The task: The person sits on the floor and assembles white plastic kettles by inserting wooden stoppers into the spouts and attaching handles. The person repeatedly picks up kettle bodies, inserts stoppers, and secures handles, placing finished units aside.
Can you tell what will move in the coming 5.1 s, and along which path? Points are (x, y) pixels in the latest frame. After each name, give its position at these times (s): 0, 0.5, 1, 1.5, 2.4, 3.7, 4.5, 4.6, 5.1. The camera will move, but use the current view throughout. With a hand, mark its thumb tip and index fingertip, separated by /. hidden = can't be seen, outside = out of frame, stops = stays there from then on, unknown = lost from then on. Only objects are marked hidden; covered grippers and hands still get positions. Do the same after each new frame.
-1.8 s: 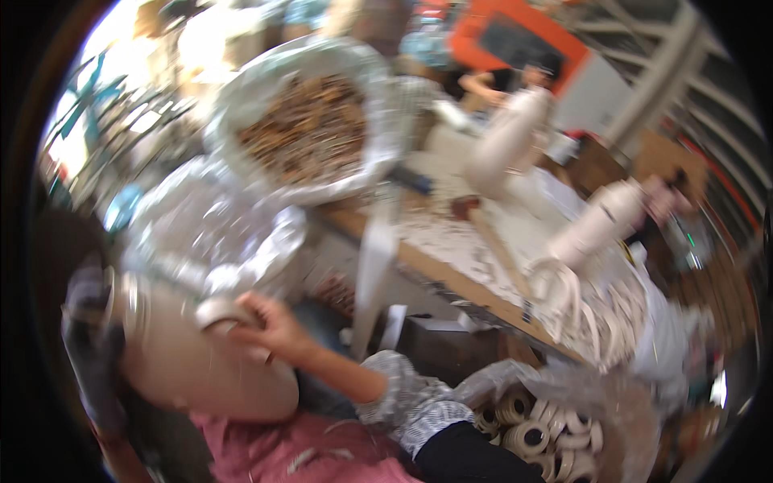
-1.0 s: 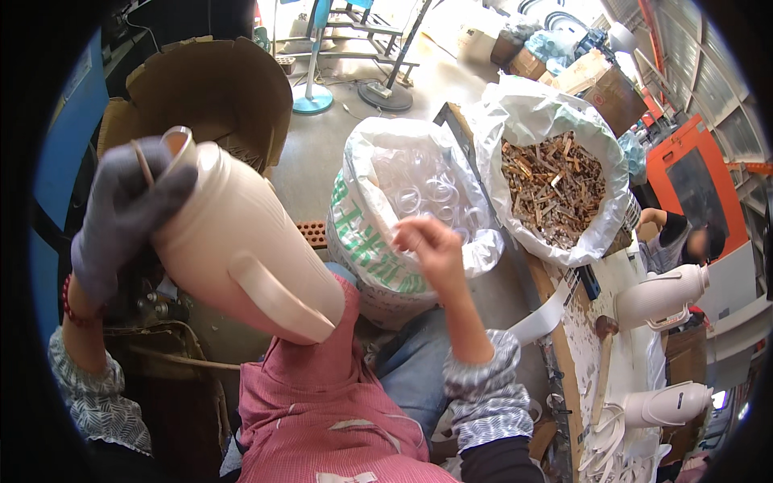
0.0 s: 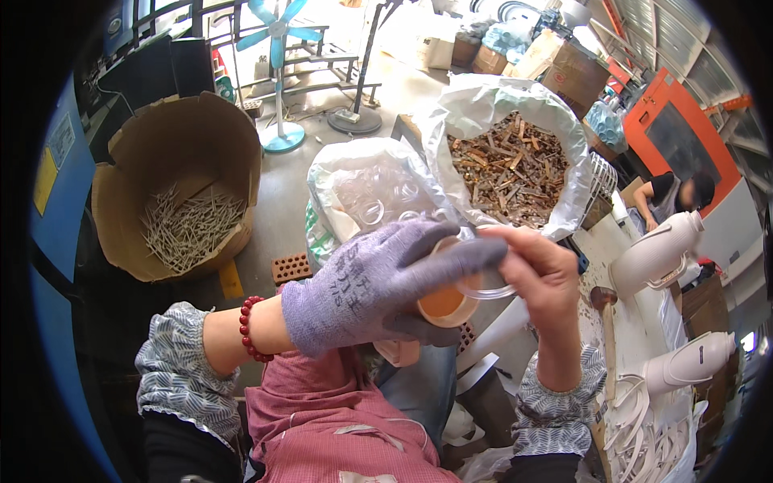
pale pink kettle body: (429, 308) (452, 282) (398, 268) (450, 306) (450, 306) (386, 347) (428, 376) (428, 374) (426, 391)
smartphone: hidden (365, 437) (363, 423) (417, 473) hidden hidden hidden hidden hidden
clear plastic ring: hidden hidden hidden hidden hidden (388, 211) (457, 339) hidden hidden
left hand: (447, 330)/(487, 242) (545, 335)/(529, 317) (324, 179)/(332, 182) (295, 256)/(294, 234) (364, 246)/(391, 179) (382, 375)/(386, 341) (433, 391)/(447, 368) (439, 393)/(459, 371) (428, 408)/(441, 396)
right hand: (505, 255)/(493, 227) (456, 412)/(491, 374) (370, 454)/(380, 401) outside/(364, 437) unknown

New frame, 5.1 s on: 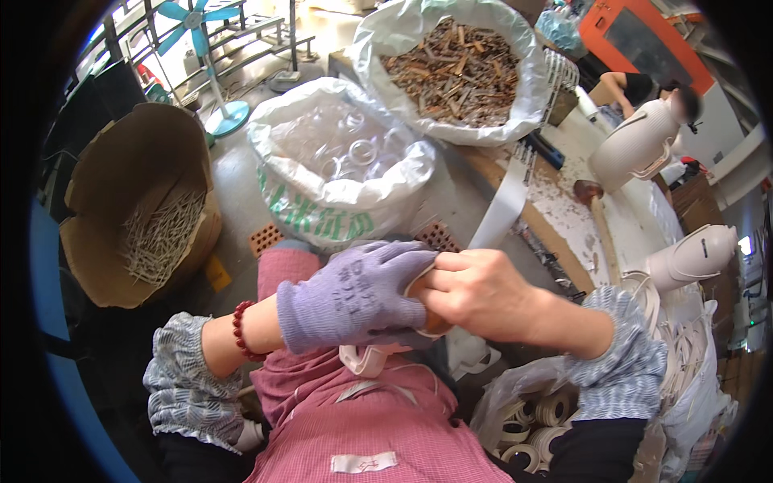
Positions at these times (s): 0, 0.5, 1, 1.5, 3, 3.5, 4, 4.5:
pale pink kettle body: (411, 320) (329, 261) (357, 326) (367, 362) (362, 325) (342, 329) (356, 350) (365, 362)
copper-colored trim strip: hidden hidden (456, 100) (343, 297) hidden hidden hidden hidden
copper-colored trim strip: hidden hidden hidden hidden (471, 105) (344, 368) (345, 336) (347, 306)
left hand: (409, 339)/(418, 321) (296, 271)/(292, 248) (295, 309)/(295, 260) (341, 311)/(347, 293) (328, 358)/(349, 327) (329, 392)/(327, 359) (331, 367)/(336, 328) (340, 317)/(342, 299)
right hand: (436, 308)/(436, 301) (446, 152)/(433, 144) (448, 100)/(455, 93) (363, 298)/(353, 285) (477, 111)/(479, 108) (360, 375)/(352, 367) (367, 350)/(356, 328) (368, 309)/(356, 294)

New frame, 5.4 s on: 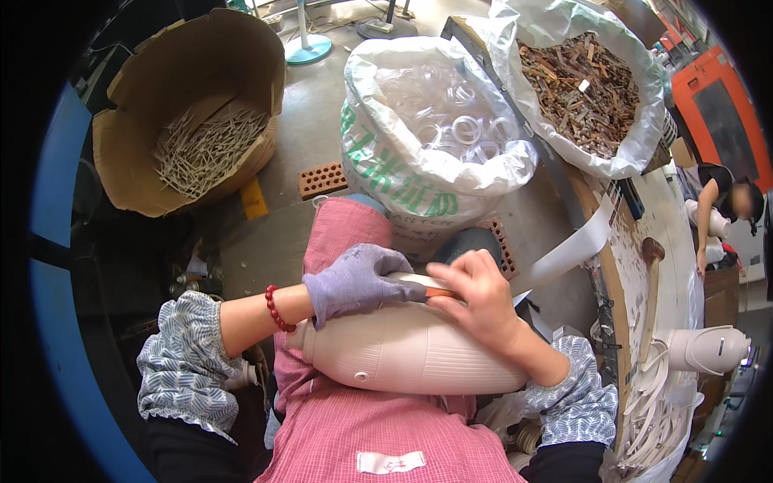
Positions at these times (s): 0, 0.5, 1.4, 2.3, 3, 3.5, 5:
pale pink kettle body: (405, 348) (455, 354) (586, 307) (582, 309) (540, 300) hidden (424, 215)
copper-colored trim strip: (437, 292) (527, 287) (623, 275) (618, 269) hidden hidden hidden
wooden-handled mallet: (652, 284) (652, 284) (652, 284) (629, 303) (661, 302) stops
left hand: (415, 293)/(411, 283) (470, 311)/(464, 293) (570, 207)/(568, 211) (561, 210)/(568, 204) (481, 299)/(507, 299) unknown
right hand: (437, 298)/(436, 274) (479, 319)/(479, 302) (648, 268)/(661, 262) (634, 297)/(639, 292) (549, 358)/(566, 329) (571, 402)/(576, 396) (563, 296)/(594, 263)

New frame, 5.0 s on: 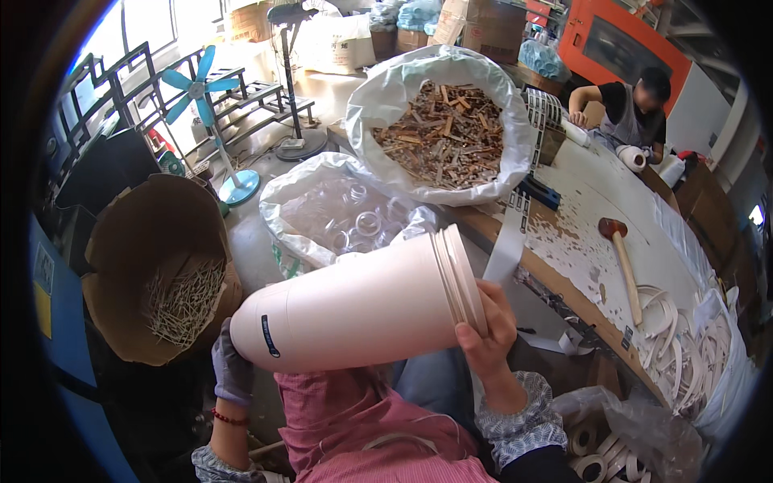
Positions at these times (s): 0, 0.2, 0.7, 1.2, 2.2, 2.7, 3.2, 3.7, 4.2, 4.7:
pale pink kettle body: (353, 308) (352, 326) (334, 340) (400, 280) (416, 370) (362, 382) (342, 403) (359, 386) (566, 184) (610, 151)
round kettle base cap: (461, 280) (440, 303) (419, 335) (505, 297) hidden hidden hidden hidden hidden hidden
U-shaped pale pink carry handle: hidden hidden hidden hidden (690, 274) (376, 239) (341, 284) (345, 267) (493, 208) (604, 171)
left hand: (224, 321)/(243, 320) (249, 328)/(263, 329) (213, 284)/(203, 260) (242, 274)/(236, 250) (385, 435)/(362, 426) outside/(380, 459) (319, 378)/(329, 365) (308, 354)/(328, 351) (338, 337)/(359, 322) (315, 332)/(321, 315)
right hand: (450, 324)/(465, 285) (431, 350)/(443, 316) (417, 302)/(394, 312) (577, 278)/(557, 234) (676, 294)/(669, 295) (421, 330)/(407, 309) (408, 354)/(394, 333) (416, 325)/(386, 328) (633, 157)/(633, 149) (562, 185)/(571, 166)

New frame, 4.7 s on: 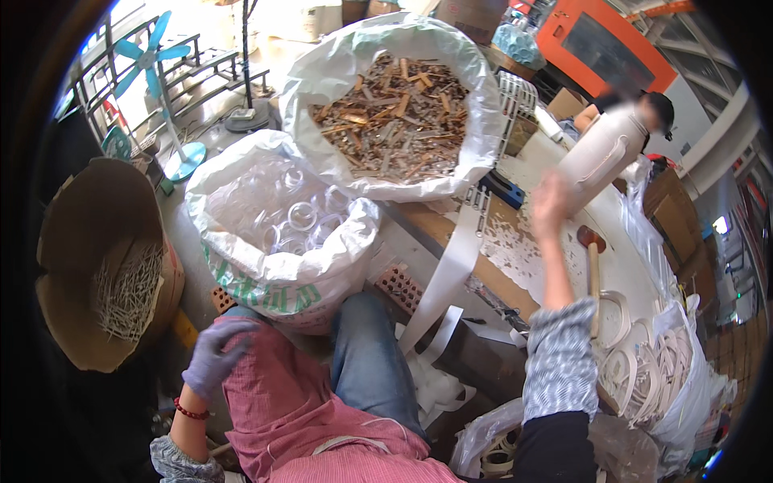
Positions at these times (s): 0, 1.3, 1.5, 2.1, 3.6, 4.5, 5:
pale pink kettle body: (598, 159) (584, 173) (584, 173) (584, 173) hidden hidden hidden
pale pink kettle body: hidden (196, 474) (159, 414) (279, 374) (290, 361) (172, 409) hidden
clear plastic ring: hidden hidden hidden hidden hidden (295, 225) (311, 219)
left hand: (250, 346)/(255, 328) (175, 467)/(174, 474) (194, 456)/(188, 458) (239, 375)/(196, 322) (243, 250)/(244, 248) (94, 425)/(101, 426) unknown
right hand: (536, 187)/(548, 168) (457, 249)/(454, 237) (339, 298)/(343, 238) (346, 383)/(362, 337) (305, 303)/(319, 287) (289, 222)/(287, 218) (318, 226)/(316, 222)

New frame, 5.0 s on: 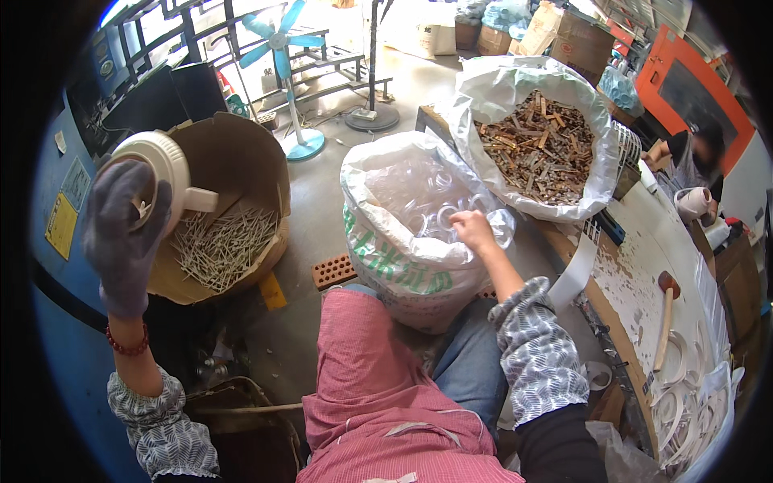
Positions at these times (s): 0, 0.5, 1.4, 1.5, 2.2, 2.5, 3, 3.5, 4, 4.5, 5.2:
pale pink kettle body: (155, 184) (454, 289) (438, 271) (436, 271) (476, 306) (440, 326) (442, 316) (442, 316) (412, 331) (390, 333) (435, 382)
clear plastic ring: (447, 217) (479, 232) hidden hidden hidden hidden hidden hidden hidden hidden hidden
long white strip of labels: (581, 260) (581, 260) (581, 260) (581, 260) (581, 260) (581, 260) (567, 281) (585, 318) (579, 306) stops
left hand: (155, 190)/(138, 164) (493, 336)/(500, 252) (520, 338)/(556, 256) (515, 340)/(550, 262) (521, 353)/(540, 297) (443, 215)/(430, 222) (555, 301)/(577, 269) (577, 339)/(589, 324) (399, 236)/(400, 222) (318, 246)/(319, 241) (408, 333)/(409, 316)
right hand: (452, 225)/(450, 221) (486, 227)/(487, 233) (524, 321)/(525, 313) (520, 323)/(518, 313) (596, 220)/(593, 222) (580, 226)/(586, 217) (595, 234)/(608, 213) (598, 223)/(610, 213) (585, 283)/(589, 273) (427, 316)/(430, 293) (533, 169)/(539, 169)

